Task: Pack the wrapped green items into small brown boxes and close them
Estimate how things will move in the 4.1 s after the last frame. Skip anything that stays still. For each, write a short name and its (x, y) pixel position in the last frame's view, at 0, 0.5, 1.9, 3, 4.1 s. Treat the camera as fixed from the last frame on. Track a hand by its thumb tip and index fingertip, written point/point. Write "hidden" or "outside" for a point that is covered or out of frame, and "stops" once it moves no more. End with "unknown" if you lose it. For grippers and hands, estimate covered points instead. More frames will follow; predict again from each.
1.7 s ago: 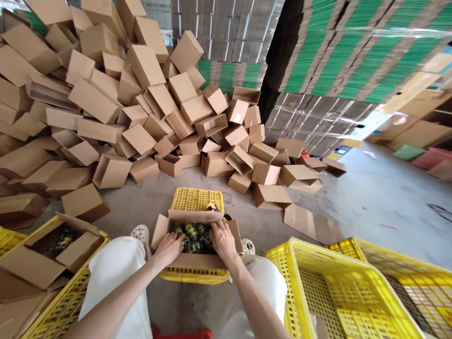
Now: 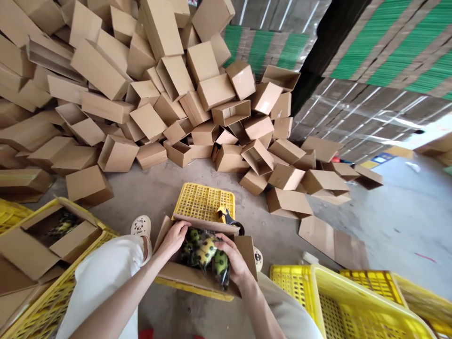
wrapped yellow-green spotted item: (205, 250) (215, 252) (205, 250) (214, 238) (215, 245)
wrapped green spotted item: (189, 245) (187, 249) (192, 242) (184, 237) (182, 231)
left hand: (186, 228)/(192, 226) (184, 241)/(189, 240) (195, 232)/(200, 235) (187, 223)/(189, 229) (184, 219)/(186, 225)
right hand: (216, 243)/(214, 237) (225, 240)/(218, 233) (217, 236)/(212, 235) (221, 241)/(220, 237) (231, 243)/(227, 247)

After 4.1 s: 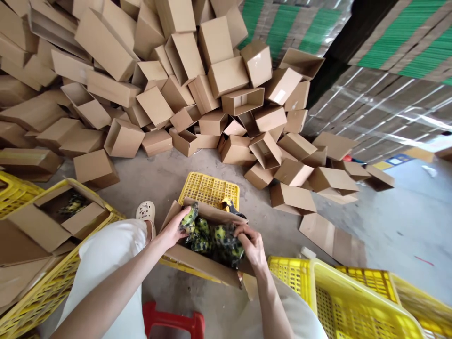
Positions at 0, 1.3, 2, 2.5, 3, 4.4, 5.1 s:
wrapped yellow-green spotted item: (221, 234) hidden (205, 235) (202, 242) (201, 240) (209, 234) (209, 248)
wrapped green spotted item: (189, 218) (188, 218) (188, 219) (188, 220) (187, 219) (191, 232) (194, 236)
left hand: (190, 208)/(192, 213) (188, 208)/(192, 211) (187, 208)/(191, 212) (187, 208)/(190, 211) (187, 208)/(191, 211) (194, 222)/(193, 215) (196, 219)/(201, 217)
right hand: (237, 234)/(233, 237) (215, 233)/(213, 239) (213, 235)/(214, 233) (198, 241)/(193, 238) (196, 231)/(191, 223) (223, 223)/(222, 225) (208, 235)/(209, 230)

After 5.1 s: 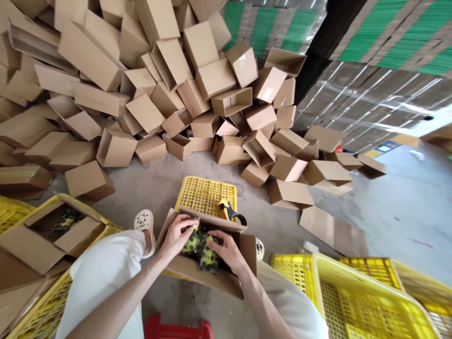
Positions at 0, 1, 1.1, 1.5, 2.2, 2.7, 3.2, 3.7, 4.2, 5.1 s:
wrapped yellow-green spotted item: (208, 252) (208, 249) (207, 249) (206, 248) (212, 243) (209, 245) (205, 248) (202, 251) stops
wrapped green spotted item: (191, 242) (195, 237) (195, 237) (185, 229) (196, 236) (201, 238) (208, 238) (200, 229) (214, 248) (194, 233)
left hand: (193, 224)/(198, 221) (189, 234)/(194, 217) (192, 232)/(196, 220) (204, 257)/(211, 235) (194, 242)/(207, 219) (192, 245)/(206, 225) (201, 237)/(205, 225) (196, 234)/(200, 224) (209, 260)/(214, 227) (197, 224)/(201, 225)
right hand: (205, 239)/(207, 234) (219, 254)/(217, 242) (220, 250)/(219, 242) (215, 229)/(209, 231) (215, 235)/(216, 241) (214, 250)/(215, 233) (219, 232)/(214, 224) (227, 265)/(218, 264) (220, 233)/(217, 234) (232, 247)/(223, 251)

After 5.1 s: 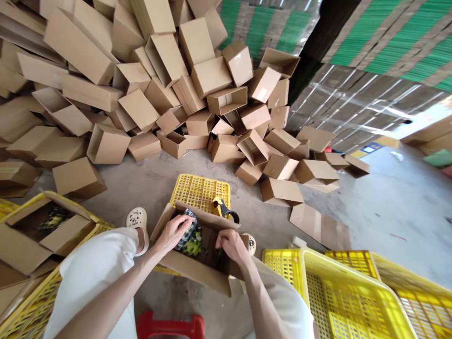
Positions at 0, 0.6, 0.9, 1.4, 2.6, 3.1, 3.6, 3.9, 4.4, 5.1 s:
wrapped green spotted item: hidden hidden hidden hidden hidden hidden (212, 248) (219, 247) (212, 259) (212, 259)
wrapped yellow-green spotted item: (194, 246) (194, 246) (194, 246) (197, 242) hidden (200, 253) (200, 253) (200, 253) (197, 239) (200, 238)
wrapped green spotted item: (186, 229) (185, 227) (186, 226) (185, 228) (198, 238) (188, 233) (185, 237) (183, 239) hidden hidden
left hand: (190, 220)/(194, 221) (187, 218)/(192, 218) (187, 217)/(191, 217) (188, 217)/(191, 218) (193, 244)/(198, 211) (178, 233)/(189, 218) (179, 232)/(186, 217) (180, 231)/(187, 219) (186, 235)/(196, 220) (193, 242)/(200, 225)
right hand: (224, 242)/(216, 246) (209, 229)/(206, 231) (199, 234)/(199, 242) (199, 255)/(199, 254) (203, 232)/(204, 234) (208, 230)/(204, 226) (205, 233)/(202, 231) (221, 220)/(215, 228) (193, 243)/(193, 232) (206, 240)/(204, 227)

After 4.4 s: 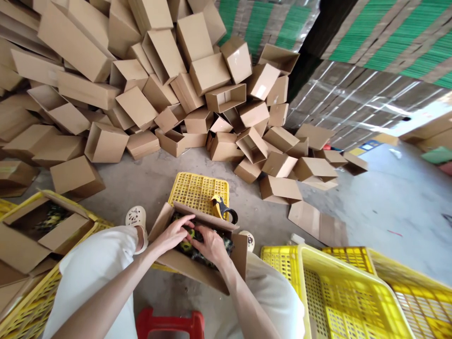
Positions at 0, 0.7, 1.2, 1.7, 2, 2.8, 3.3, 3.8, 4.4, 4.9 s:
wrapped green spotted item: hidden hidden (185, 242) (184, 242) (186, 242) (190, 236) (190, 235) (192, 234) (195, 234) (196, 232)
left hand: (184, 233)/(194, 217) (191, 239)/(199, 223) (170, 238)/(178, 238) (170, 240)/(178, 236) (180, 230)/(182, 235) (181, 236)/(185, 229) (182, 227)/(188, 220) unknown
right hand: (191, 240)/(192, 229) (204, 237)/(202, 224) (213, 233)/(206, 227) (206, 232)/(203, 228) (206, 230)/(203, 225) (214, 228)/(210, 228) (207, 238)/(202, 235) (210, 241)/(206, 236) (201, 237)/(201, 220) (199, 232)/(194, 219)

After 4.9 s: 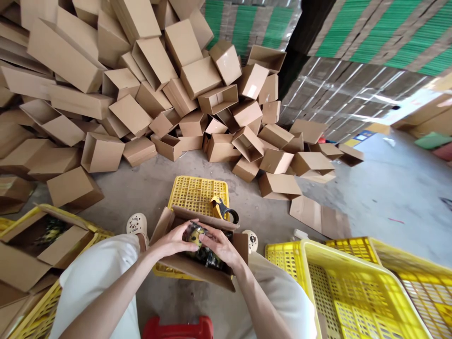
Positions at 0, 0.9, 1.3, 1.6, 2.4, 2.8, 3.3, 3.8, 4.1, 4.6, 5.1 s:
wrapped green spotted item: (196, 235) (202, 235) (189, 231) (188, 237) (188, 236) (188, 237) (188, 234) (189, 236) (188, 236) (190, 240) (188, 240)
left hand: (196, 246)/(200, 220) (202, 246)/(204, 227) (192, 217)/(195, 225) (193, 225)/(194, 225) (186, 227)/(190, 217) (186, 231)/(189, 221) (186, 233)/(189, 222) (185, 235)/(188, 222) (179, 235)/(188, 221) (182, 232)/(190, 220) (181, 241)/(187, 245)
right hand: (199, 235)/(194, 222) (213, 223)/(208, 223) (203, 249)/(200, 240) (215, 222)/(206, 224) (216, 234)/(219, 239) (204, 245)/(202, 232) (206, 253)/(201, 235) (213, 244)/(209, 234) (213, 239)/(211, 238) (221, 228)/(216, 227) (212, 247)/(207, 232)

